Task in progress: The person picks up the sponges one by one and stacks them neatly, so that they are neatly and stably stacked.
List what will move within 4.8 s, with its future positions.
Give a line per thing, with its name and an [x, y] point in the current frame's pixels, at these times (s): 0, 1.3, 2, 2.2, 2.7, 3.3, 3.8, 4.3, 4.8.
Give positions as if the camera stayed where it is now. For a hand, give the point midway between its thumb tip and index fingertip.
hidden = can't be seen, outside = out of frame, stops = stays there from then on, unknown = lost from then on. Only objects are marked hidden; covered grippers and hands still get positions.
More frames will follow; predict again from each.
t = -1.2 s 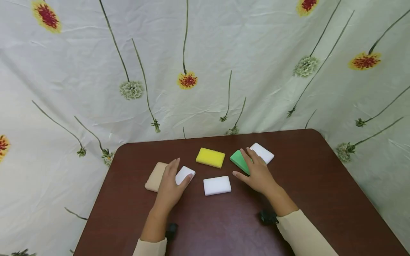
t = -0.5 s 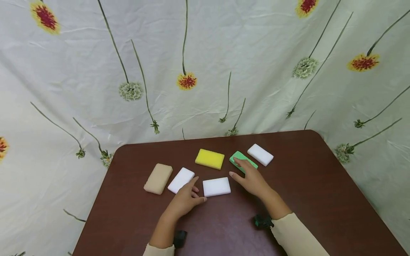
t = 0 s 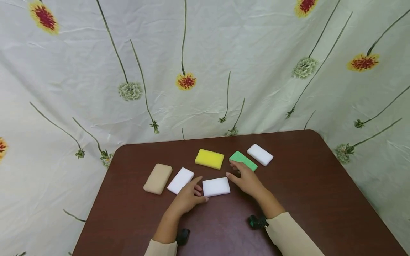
right hand: [220, 167] [212, 162] [212, 161] [212, 162] [212, 163] [212, 163] [214, 161] [216, 162] [217, 167]

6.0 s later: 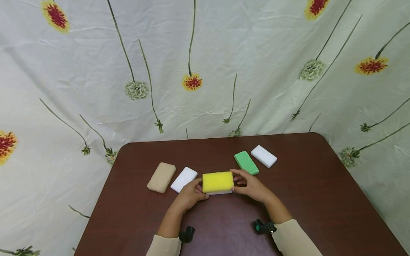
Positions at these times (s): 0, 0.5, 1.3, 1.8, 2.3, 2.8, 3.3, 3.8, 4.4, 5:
right hand: [223, 178] [223, 180] [223, 181] [227, 174] [237, 166] [243, 165] [243, 168] stops

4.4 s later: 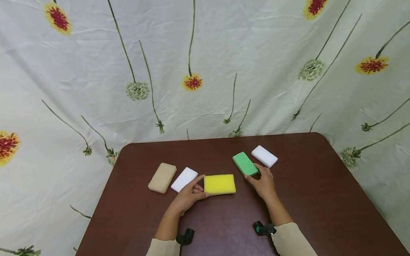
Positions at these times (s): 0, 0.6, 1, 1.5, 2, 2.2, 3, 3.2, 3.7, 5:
green sponge: [245, 164] [242, 164] [238, 162] [231, 166] [223, 174] [222, 178] [219, 182] stops
right hand: [242, 169] [240, 168] [238, 168] [234, 170] [227, 174] [226, 176] [223, 179] [223, 179] [223, 179] [232, 169]

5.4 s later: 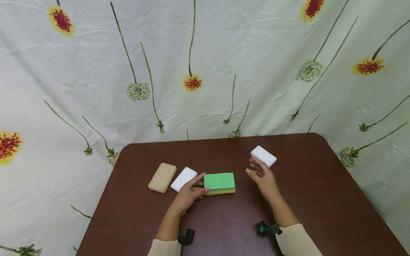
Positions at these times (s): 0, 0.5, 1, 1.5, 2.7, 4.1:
right hand: [240, 163] [249, 160] [256, 158] [264, 157] [264, 162] [259, 162]

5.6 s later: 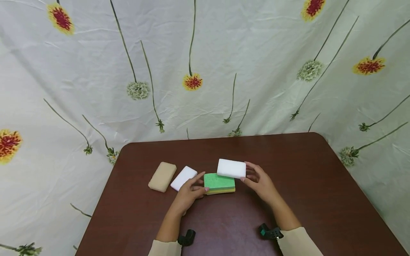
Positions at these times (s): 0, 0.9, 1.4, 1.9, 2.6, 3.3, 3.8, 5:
white sponge: [231, 169] [219, 178] stops
left hand: [199, 180] [199, 180] [199, 180] [200, 177] [196, 176] [182, 176] [175, 179] [172, 186]
right hand: [234, 170] [222, 176] stops

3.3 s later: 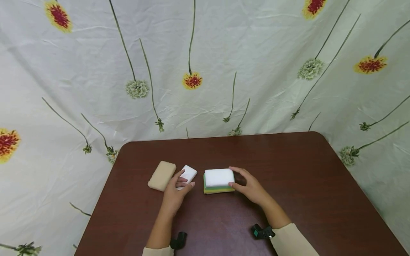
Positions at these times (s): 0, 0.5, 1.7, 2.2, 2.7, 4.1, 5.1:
white sponge: [186, 176] [186, 176] [184, 178] [185, 178] [184, 177] [185, 167] [204, 170]
left hand: [182, 175] [175, 179] [171, 185] [171, 185] [170, 183] [169, 174] [184, 173]

